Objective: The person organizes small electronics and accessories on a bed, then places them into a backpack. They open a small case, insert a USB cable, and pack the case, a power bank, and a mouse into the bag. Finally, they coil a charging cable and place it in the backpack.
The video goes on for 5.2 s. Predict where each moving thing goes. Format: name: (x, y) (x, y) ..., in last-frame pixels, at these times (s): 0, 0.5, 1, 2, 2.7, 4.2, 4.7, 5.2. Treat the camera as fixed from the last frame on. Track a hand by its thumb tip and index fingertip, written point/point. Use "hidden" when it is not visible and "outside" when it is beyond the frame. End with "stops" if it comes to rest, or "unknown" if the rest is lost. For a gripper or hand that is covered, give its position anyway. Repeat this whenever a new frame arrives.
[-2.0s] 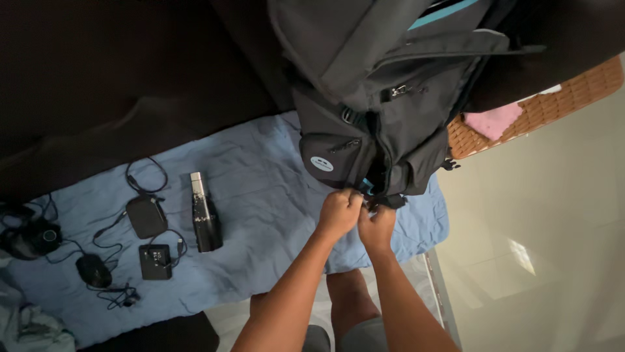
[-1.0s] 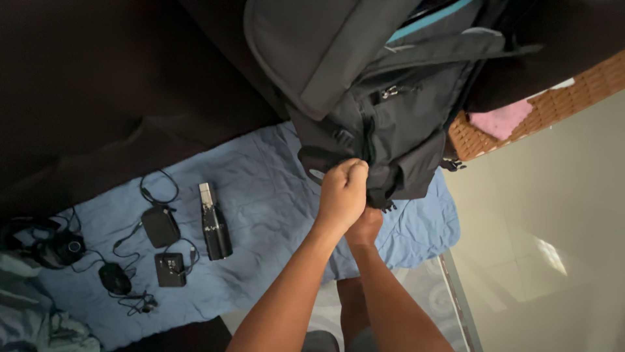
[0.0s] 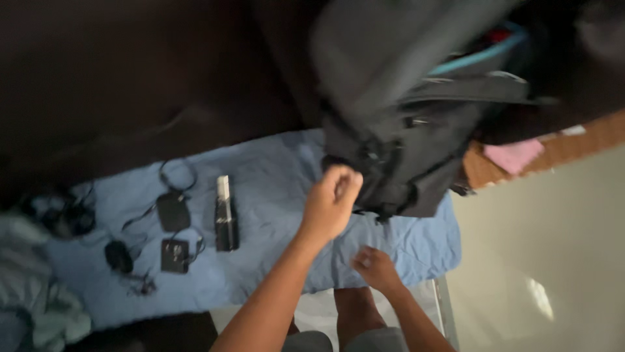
black zippered hard case: (173, 211) (173, 211) (173, 211) (173, 211) (169, 203) (156, 211) stops
black USB cable: (178, 175) (178, 175) (178, 175) (178, 175) (178, 175) (186, 164) (125, 195) (133, 208)
WD Black portable drive: (175, 255) (175, 255) (161, 239) (163, 251) (147, 247) stops
short black drive cable: (193, 246) (193, 246) (180, 230) (168, 239) (149, 239) stops
left hand: (358, 178)/(354, 182) (245, 248)/(247, 252) (184, 251)/(165, 248) (191, 252)/(178, 258) (185, 211)/(172, 205) (180, 219)/(167, 214) (166, 203)/(160, 194) (166, 213)/(163, 209)
right hand: (354, 263)/(360, 262) (301, 252)/(309, 249) (210, 233)/(212, 228) (215, 229)/(208, 225) (189, 205)/(196, 193) (205, 179)/(202, 172) (172, 199)/(169, 192) (178, 203)/(180, 201)

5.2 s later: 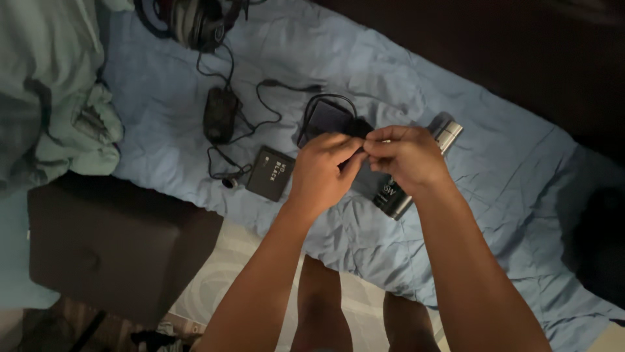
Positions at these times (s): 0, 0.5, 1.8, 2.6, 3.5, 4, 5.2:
black USB cable: (337, 119) (291, 123) (306, 166) (313, 198) (340, 199) (335, 213) (354, 160)
left hand: (363, 156)/(362, 145) (328, 149)/(324, 137) (296, 197)/(291, 181) (289, 159)/(309, 171) (327, 173)/(351, 188) (336, 201)/(351, 212) (365, 172)/(347, 150)
right hand: (372, 143)/(370, 139) (382, 107)/(384, 101) (350, 157)/(362, 151) (343, 231)/(329, 226) (355, 196)/(356, 182) (351, 211)/(347, 209) (371, 162)/(372, 160)

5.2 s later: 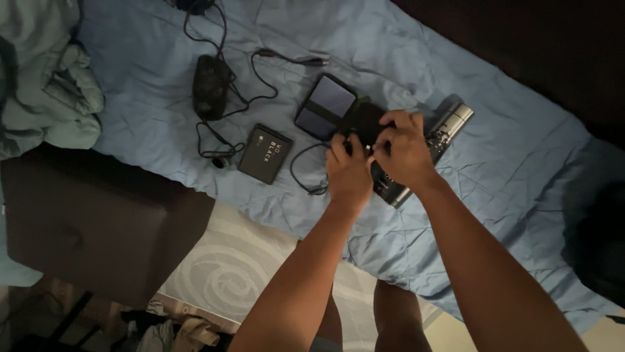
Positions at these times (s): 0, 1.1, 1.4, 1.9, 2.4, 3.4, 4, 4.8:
black zippered hard case: (344, 115) (355, 115) (358, 119) stops
black USB cable: (361, 145) (370, 142) (372, 142) (375, 138) stops
left hand: (372, 158)/(353, 133) (361, 164)/(363, 137) (368, 160)/(363, 139) (367, 157)/(367, 152) (358, 154)/(352, 138) (352, 154)/(344, 147) (358, 154)/(351, 148) (352, 144)/(354, 125)
right hand: (380, 148)/(381, 146) (378, 156)/(387, 154) (384, 158)/(385, 155) (383, 159)/(382, 156) stops

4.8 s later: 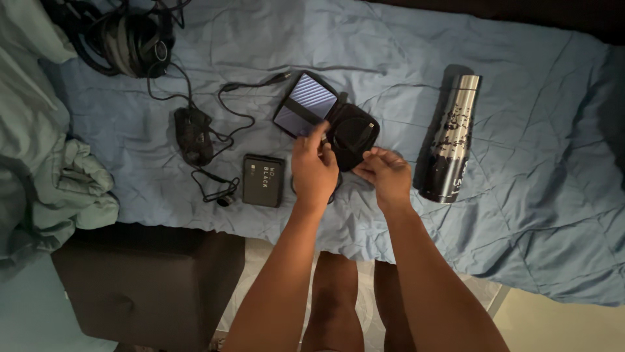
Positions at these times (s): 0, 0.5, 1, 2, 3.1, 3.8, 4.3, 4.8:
black zippered hard case: (327, 119) (327, 118) (326, 118) (333, 124) (370, 149) (464, 290) outside hidden
left hand: (329, 146)/(324, 127) (345, 144)/(334, 142) (342, 143)/(339, 141) (312, 130)/(307, 144) (351, 175)/(350, 160) (497, 324)/(473, 251) unknown
right hand: (368, 152)/(368, 151) (369, 152)/(367, 151) (368, 152)/(367, 150) (375, 155)/(375, 152) (370, 152)/(394, 141) (510, 269)/(487, 211) unknown

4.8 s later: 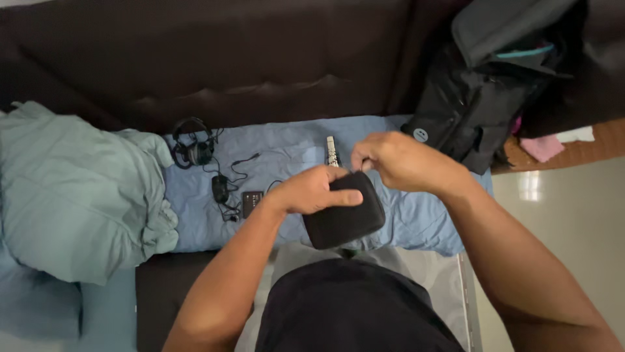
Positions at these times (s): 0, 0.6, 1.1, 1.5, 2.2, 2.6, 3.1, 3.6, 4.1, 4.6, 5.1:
black zippered hard case: (344, 211) (309, 200) (301, 205) (304, 226) (289, 200) (298, 172) (299, 168) (322, 150) (312, 158) (332, 157) (509, 207)
left hand: (359, 202)/(360, 194) (317, 175)/(326, 180) (311, 176)/(317, 187) (313, 205)/(329, 193) (294, 168)/(307, 159) (289, 143)/(295, 133) (293, 132)/(300, 124) (296, 139)/(295, 134) (290, 147)/(302, 135) (310, 158)/(314, 143) (484, 156)/(480, 155)
right hand: (378, 168)/(362, 168) (360, 188)/(353, 185) (355, 205)/(346, 198) (353, 201)/(350, 196) (331, 210)/(331, 203) (329, 205)/(328, 199) (310, 212)/(311, 205) (350, 183)/(349, 177) (342, 191)/(343, 182) (346, 186)/(367, 173) (535, 219)/(538, 210)

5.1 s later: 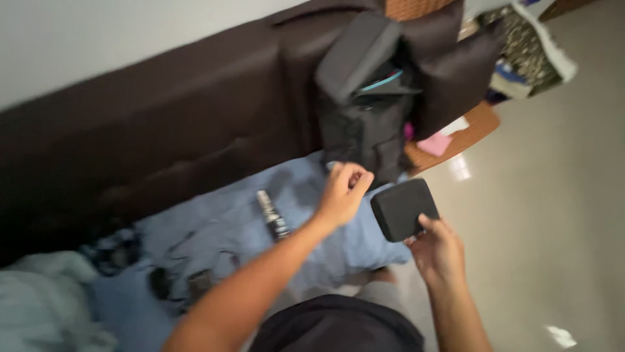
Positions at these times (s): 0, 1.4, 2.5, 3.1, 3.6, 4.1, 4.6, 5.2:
dark gray backpack: (366, 106) (365, 87) (387, 50) (378, 50) (374, 49) (371, 48) (378, 41) (386, 67)
black zippered hard case: (404, 209) (480, 107) (358, 140) (353, 169) (337, 173) hidden hidden hidden
left hand: (370, 175)/(368, 174) (390, 135)/(398, 119) (395, 139)/(402, 124) (389, 135)/(395, 117) (407, 125)/(409, 111) (403, 124)/(405, 109) (406, 103)/(408, 92) (440, 78)/(415, 54)
right hand: (424, 213)/(424, 205) (498, 116)/(499, 101) (368, 144)/(359, 133) (362, 162)/(361, 163) (344, 174)/(346, 169) (346, 169)/(346, 171) (368, 160)/(360, 158) (437, 94)/(423, 103)

